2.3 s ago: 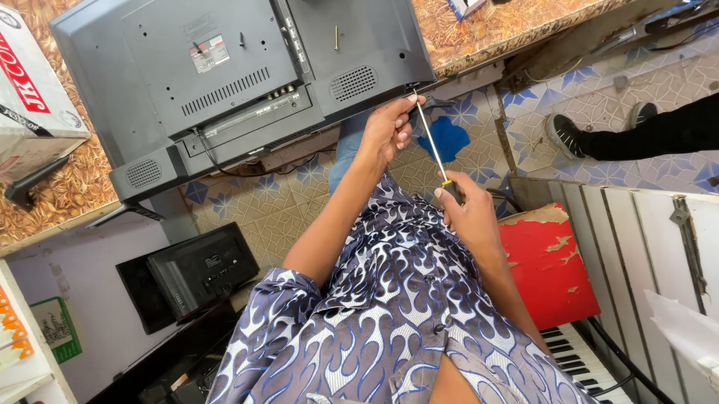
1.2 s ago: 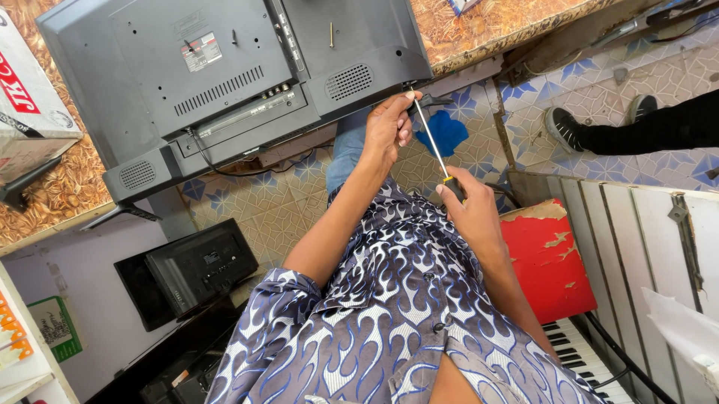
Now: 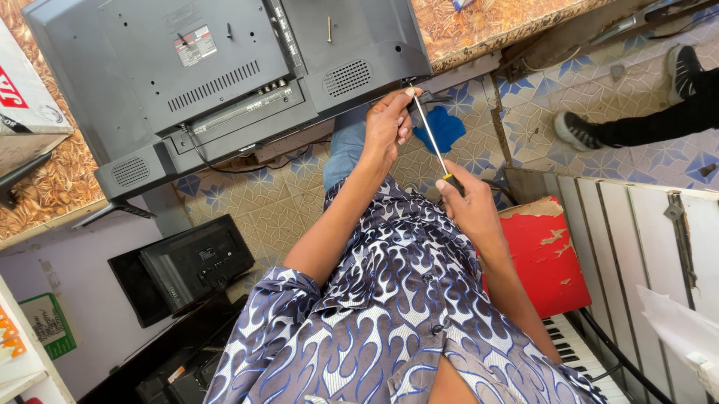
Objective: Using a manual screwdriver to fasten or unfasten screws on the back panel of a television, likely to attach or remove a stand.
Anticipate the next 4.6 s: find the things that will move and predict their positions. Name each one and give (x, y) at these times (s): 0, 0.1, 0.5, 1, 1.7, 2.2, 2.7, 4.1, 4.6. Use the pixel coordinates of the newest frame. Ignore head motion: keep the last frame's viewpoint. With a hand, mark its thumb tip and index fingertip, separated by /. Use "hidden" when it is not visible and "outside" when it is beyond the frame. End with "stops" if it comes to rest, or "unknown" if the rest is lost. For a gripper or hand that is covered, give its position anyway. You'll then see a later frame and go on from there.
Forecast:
right hand: (441, 183)/(435, 164) (443, 183)/(437, 161) (453, 179)/(433, 165) (441, 191)/(442, 181) (453, 174)/(440, 165) (435, 192)/(440, 177) (443, 178)/(438, 165) (440, 175)/(431, 163) (453, 176)/(431, 172)

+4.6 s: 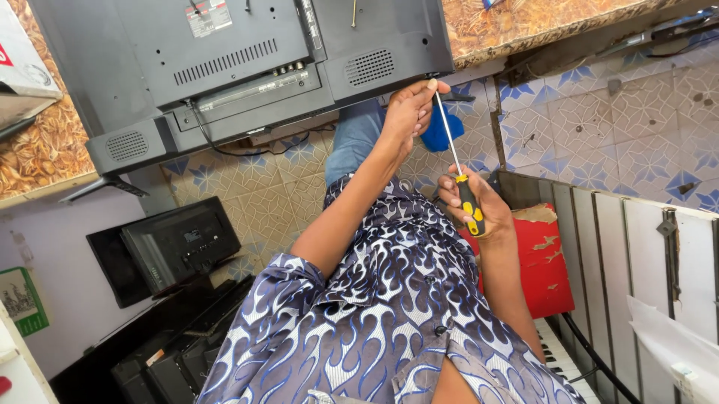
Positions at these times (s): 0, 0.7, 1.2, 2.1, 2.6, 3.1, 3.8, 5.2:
right hand: (471, 175)/(448, 169) (469, 176)/(456, 171) (453, 193)/(453, 174) (466, 175)/(454, 164) (460, 190)/(459, 174) (463, 175)/(465, 166) (478, 177)/(452, 174) (455, 185)/(452, 181)

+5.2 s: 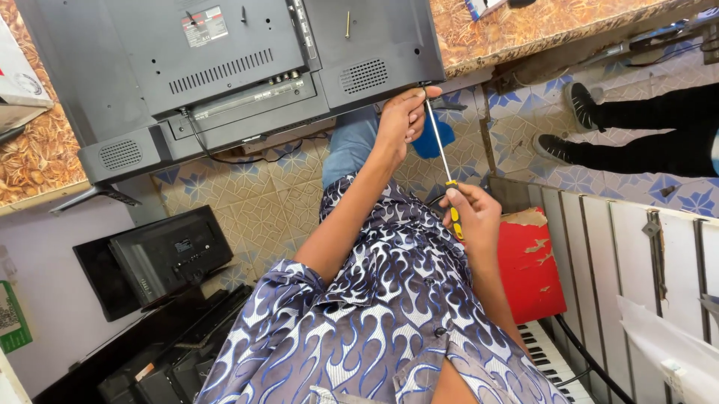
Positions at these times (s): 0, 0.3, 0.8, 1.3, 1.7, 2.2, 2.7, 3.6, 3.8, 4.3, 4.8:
left hand: (422, 97)/(438, 91) (425, 94)/(438, 97) (425, 94)/(438, 98) (427, 93)/(439, 92) (427, 94)/(439, 94) (427, 91)/(439, 91) (399, 100)/(427, 94) (421, 85)/(429, 95) (422, 88)/(429, 94) (428, 101)/(432, 90) (430, 94)/(431, 86)
right hand: (452, 190)/(449, 186) (450, 186)/(450, 179) (460, 184)/(438, 190) (452, 190)/(445, 186) (462, 181)/(447, 190) (451, 195)/(450, 187) (450, 190)/(450, 183) (454, 182)/(444, 186) (454, 181)/(441, 184) (468, 188)/(442, 185) (452, 184)/(451, 177)

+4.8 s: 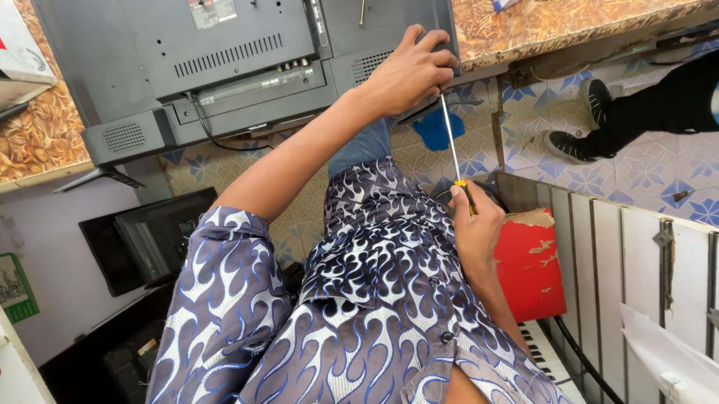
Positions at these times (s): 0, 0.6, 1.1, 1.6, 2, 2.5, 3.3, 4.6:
left hand: (441, 90)/(443, 82) (441, 92)/(443, 86) (433, 70)/(458, 66) (434, 73)/(457, 56) (426, 73)/(454, 58) (438, 81)/(456, 59) (437, 76)/(451, 48) (436, 79)/(453, 52)
right hand: (458, 187)/(458, 179) (471, 183)/(447, 191) (448, 200)/(456, 189) (456, 187)/(446, 192) (458, 185)/(440, 189) (453, 204)/(456, 191) (477, 182)/(452, 187) (473, 188)/(454, 190)

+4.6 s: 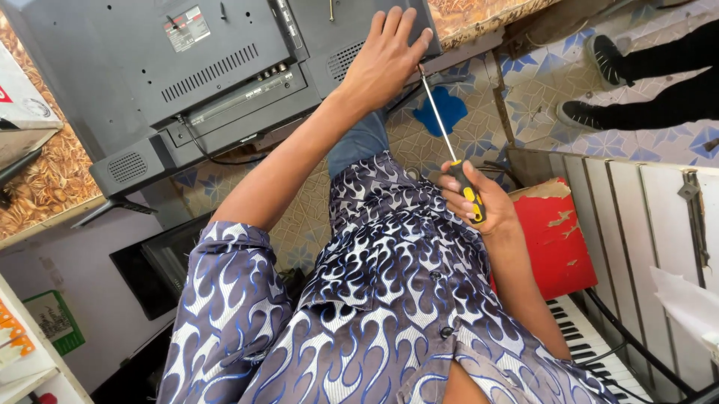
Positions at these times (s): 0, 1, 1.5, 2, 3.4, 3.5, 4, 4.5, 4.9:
left hand: (415, 59)/(427, 28) (405, 49)/(426, 28) (413, 57)/(424, 29) (409, 55)/(426, 31) (410, 57)/(421, 57) (408, 57)/(422, 59) (415, 58)/(420, 62) (405, 56)/(428, 31) (407, 56)/(430, 32)
right hand: (467, 165)/(449, 170) (460, 161)/(441, 172) (449, 169)/(451, 166) (465, 160)/(448, 176) (466, 164)/(446, 174) (474, 162)/(452, 174) (459, 177)/(466, 173) (463, 174)/(468, 168) (465, 170)/(456, 188)

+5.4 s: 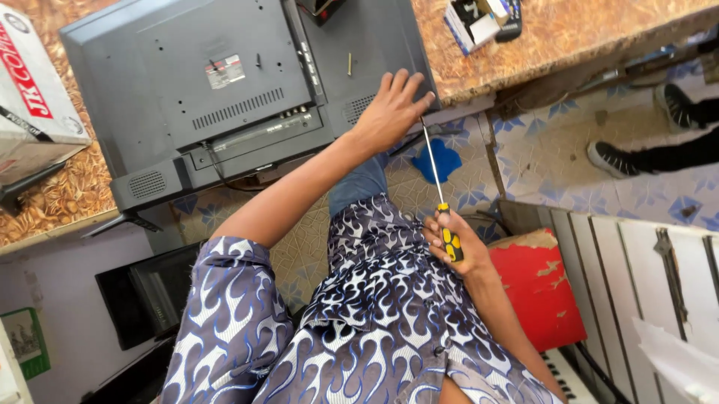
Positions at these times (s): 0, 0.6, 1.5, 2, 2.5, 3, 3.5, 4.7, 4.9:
left hand: (407, 110)/(430, 92) (403, 114)/(428, 92) (420, 116)/(416, 72) (420, 115)/(418, 74) stops
right hand: (440, 219)/(440, 219) (455, 204)/(444, 217) (452, 206)/(457, 198) (460, 210)/(442, 209) (447, 206)/(448, 210) (449, 219)/(452, 210) (463, 205)/(447, 213) (442, 217)/(447, 213) (448, 209)/(451, 206)

